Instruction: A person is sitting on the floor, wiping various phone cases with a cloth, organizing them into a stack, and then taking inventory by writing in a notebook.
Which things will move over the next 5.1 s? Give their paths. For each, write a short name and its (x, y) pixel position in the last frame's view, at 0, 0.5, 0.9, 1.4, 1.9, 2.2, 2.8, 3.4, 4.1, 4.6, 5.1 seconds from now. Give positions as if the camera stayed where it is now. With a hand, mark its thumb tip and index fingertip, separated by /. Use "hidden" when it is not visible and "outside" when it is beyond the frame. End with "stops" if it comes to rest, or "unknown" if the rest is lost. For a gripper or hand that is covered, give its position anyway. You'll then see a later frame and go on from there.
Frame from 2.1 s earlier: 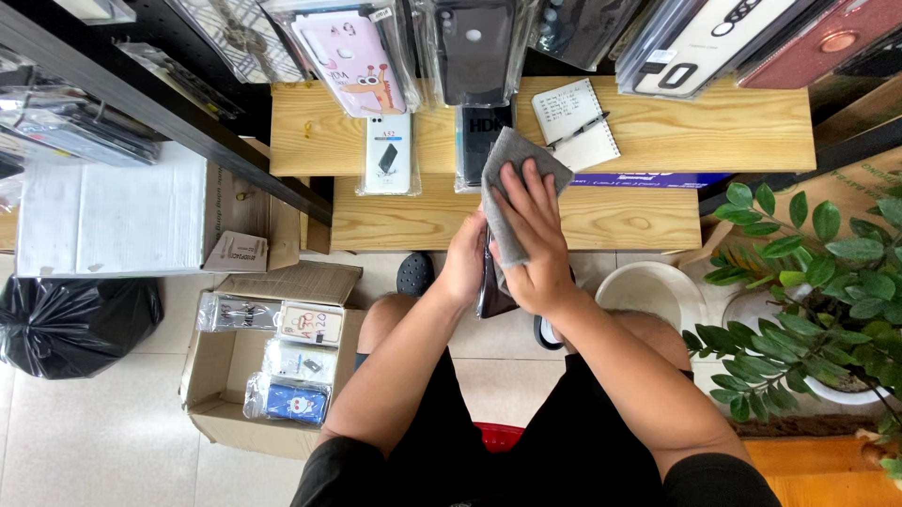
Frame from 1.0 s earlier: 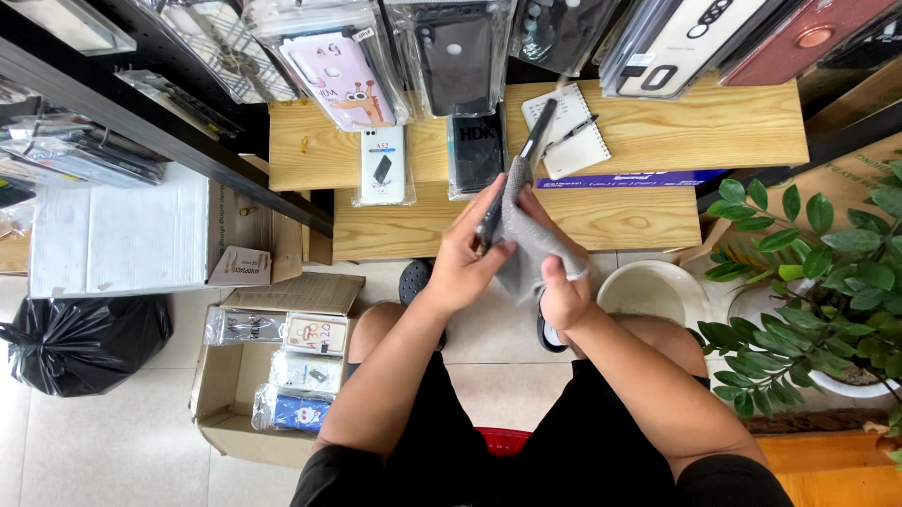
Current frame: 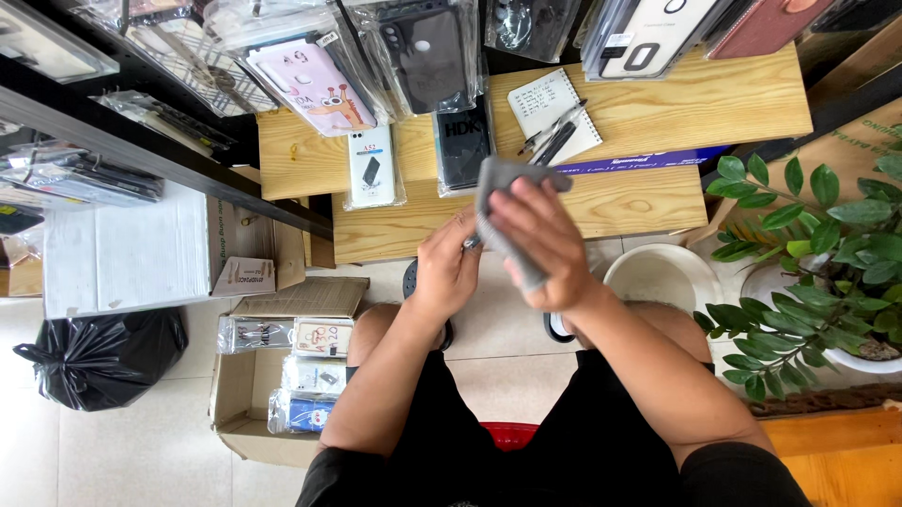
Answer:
gray cleaning cloth: (512, 211) (586, 157) (470, 245) (486, 207) (529, 198) (479, 208) (514, 189) (470, 228) (539, 190) (472, 218) (496, 268)
black phone case in clear sleeve: (527, 175) (505, 169) (481, 176) (480, 259) (488, 256) (487, 257) (487, 260) (477, 291) (471, 259) (437, 242) (416, 223)
left hand: (478, 232)/(492, 219) (476, 216)/(465, 179) (413, 216)/(447, 167) (455, 247)/(462, 187) (504, 242)/(500, 193) (493, 239)/(493, 194) (498, 254)/(488, 189) (491, 255)/(493, 213) (475, 239)/(456, 171) (429, 223)/(405, 161) (397, 205)/(354, 148)
right hand: (507, 267)/(489, 219) (581, 183)/(586, 141) (451, 308)/(432, 266) (479, 272)/(469, 220) (551, 191)/(537, 156) (453, 270)/(442, 220) (523, 195)/(514, 161) (460, 287)/(430, 250) (576, 177)/(555, 181) (472, 251)/(465, 211) (497, 233)/(484, 237)

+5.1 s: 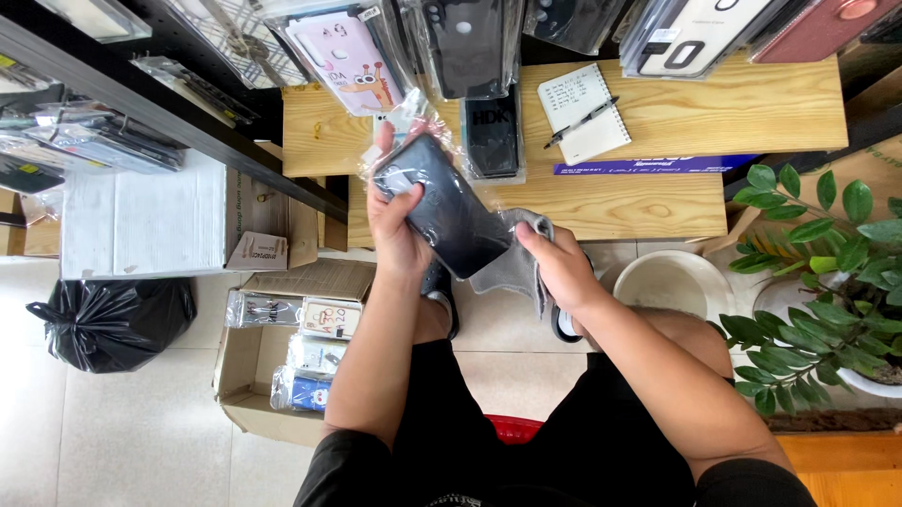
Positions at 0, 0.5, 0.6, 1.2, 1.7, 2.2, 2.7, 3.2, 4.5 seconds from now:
gray cleaning cloth: (516, 259) (514, 259) (510, 261) (538, 233) (514, 222) (564, 162) (461, 254) (517, 182) (569, 179)
black phone case in clear sleeve: (441, 207) (456, 198) (455, 199) (450, 195) (503, 187) (528, 241) (466, 189) (512, 241) (505, 225)
left hand: (425, 187)/(385, 126) (467, 204)/(414, 160) (463, 204)/(412, 159) (390, 193)/(431, 145) (452, 206)/(515, 185) (500, 247)/(517, 189) (404, 186)/(483, 165) (496, 243)/(501, 185) (500, 218)/(499, 172)
right hand: (520, 224)/(505, 228) (489, 264)/(497, 250) (485, 267)/(498, 254) (548, 244)/(535, 220) (468, 297)/(460, 230) (579, 167)/(563, 137) (454, 327)/(430, 263) (496, 235)/(485, 177) (577, 208)/(565, 163)

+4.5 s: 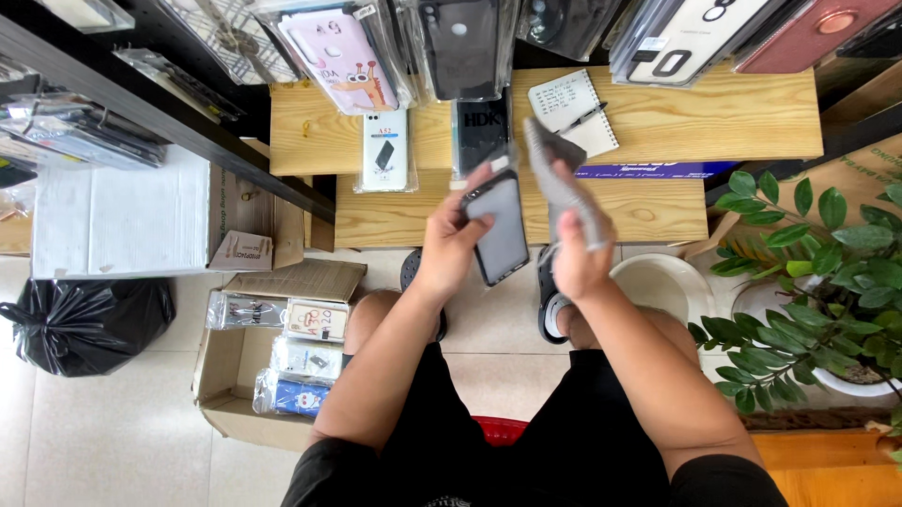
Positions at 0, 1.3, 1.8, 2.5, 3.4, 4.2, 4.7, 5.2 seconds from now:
gray cleaning cloth: (561, 183) (523, 223) (556, 188) (505, 243) (478, 239) (557, 191) (479, 253) (518, 221)
black phone case in clear sleeve: (496, 228) hidden (500, 234) (439, 191) (466, 183) (507, 226) (492, 195) (509, 251)
left hand: (492, 221)/(491, 176) (510, 252)/(527, 229) (490, 210)/(489, 168) (404, 170)/(392, 138) (423, 196)/(465, 172) (490, 211)/(503, 174) (467, 205)/(493, 194) (502, 234)/(522, 235)
right hand: (569, 212)/(557, 168) (481, 248)/(468, 214) (582, 191)/(566, 187) (501, 228)/(499, 208) (453, 299)/(436, 243) (572, 197)/(563, 156) (456, 308)/(439, 266) (510, 261)/(492, 209)

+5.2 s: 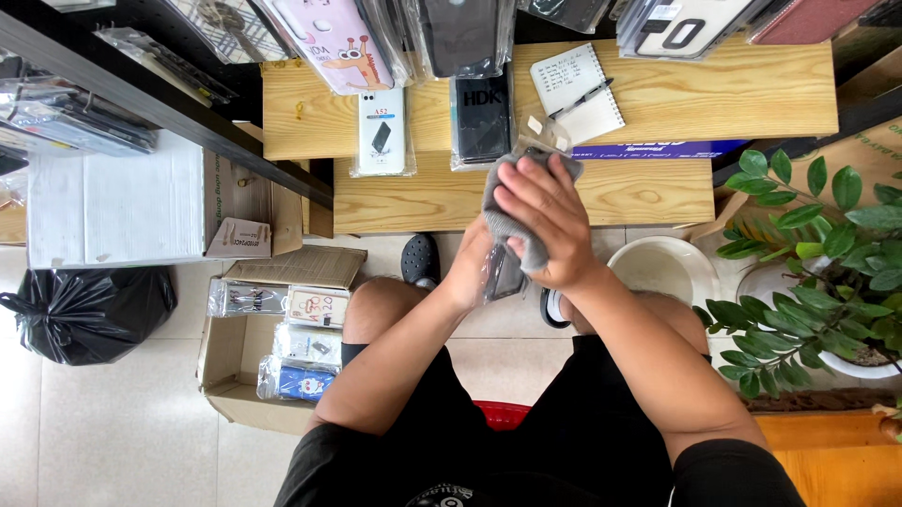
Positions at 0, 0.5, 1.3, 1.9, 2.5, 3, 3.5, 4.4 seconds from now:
gray cleaning cloth: (519, 206) (543, 188) (494, 257) (514, 245) (537, 232) (556, 239) (556, 231) (570, 226)
black phone case in clear sleeve: (510, 237) (509, 240) (383, 161) (455, 165) (478, 166) (473, 187) (485, 174) (489, 118)
left hand: (503, 219)/(523, 219) (511, 219)/(526, 182) (424, 150)/(365, 130) (458, 180)/(408, 146) (467, 188)/(448, 164) (460, 183)/(448, 165) (474, 183)/(455, 168) (468, 108)/(467, 93)
right hand: (510, 248)/(492, 193) (547, 205)/(544, 152) (497, 226)/(498, 252) (513, 201)/(499, 207) (525, 199)/(522, 200) (543, 209)/(540, 214) (542, 198)/(540, 201) (557, 189)/(557, 196)

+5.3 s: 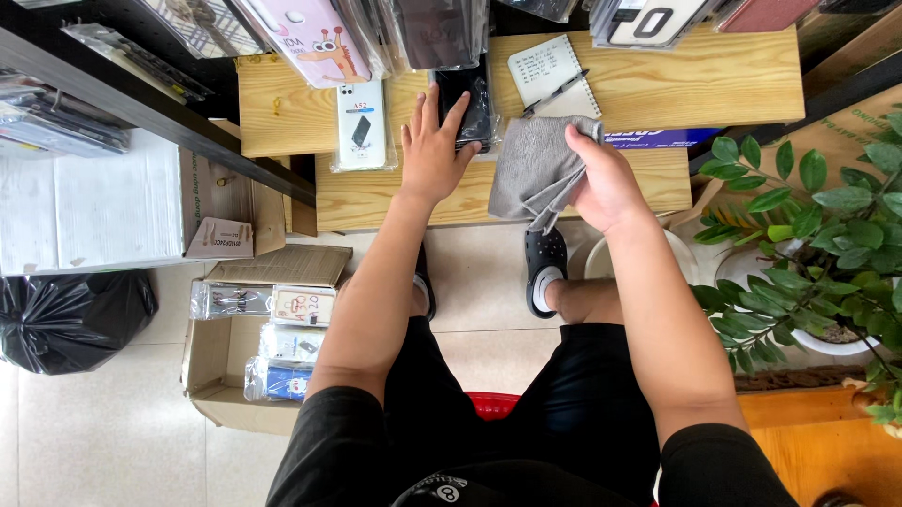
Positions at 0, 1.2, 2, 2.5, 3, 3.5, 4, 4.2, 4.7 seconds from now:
gray cleaning cloth: (538, 169) (489, 172) (538, 150) (523, 169) (522, 177) (546, 173) (556, 162) (557, 163) (568, 125)
white A52 phone case in clear sleeve: (361, 125) (361, 125) (353, 114) (404, 124) (468, 158) (489, 181) (495, 157) (497, 157) (474, 172)
left hand: (476, 147)/(466, 97) (449, 128)/(442, 133) (383, 148)/(333, 113) (415, 165)/(393, 142) (478, 215)/(439, 170) (488, 169)/(476, 149) (480, 160)/(478, 148) (478, 169)/(469, 152) (472, 174)/(469, 162)
right hand: (566, 129)/(552, 127) (507, 167)/(488, 156) (571, 125)/(557, 119) (533, 132)/(545, 140) (519, 142)/(517, 149) (503, 170)/(508, 153) (517, 150)/(521, 136) (522, 146)/(524, 133) (558, 148)/(565, 121)

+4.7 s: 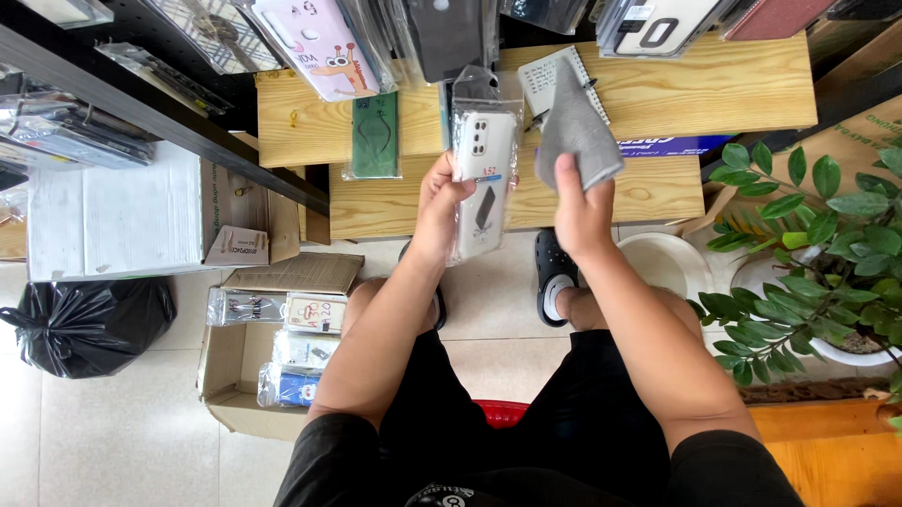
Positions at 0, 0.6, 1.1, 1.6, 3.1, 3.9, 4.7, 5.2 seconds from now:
gray cleaning cloth: (575, 134) (481, 175) (460, 235) (536, 147) (454, 222) (530, 188) (497, 213) (521, 201)
white A52 phone case in clear sleeve: (482, 180) (468, 166) (414, 146) (500, 180) (439, 163) (437, 160) (420, 152) (434, 159)
left hand: (481, 182)/(478, 171) (447, 158)/(453, 113) (375, 135)/(360, 93) (474, 167)/(485, 120) (395, 144)/(405, 100) (399, 150)/(407, 120) (444, 156)/(442, 141) (463, 161)/(457, 147)
right hand: (565, 156)/(572, 130) (467, 225)/(453, 180) (469, 261)/(447, 227) (528, 204)/(533, 120) (460, 289)/(427, 239) (565, 203)/(559, 177) (504, 226)/(503, 175) (526, 201)/(519, 175)

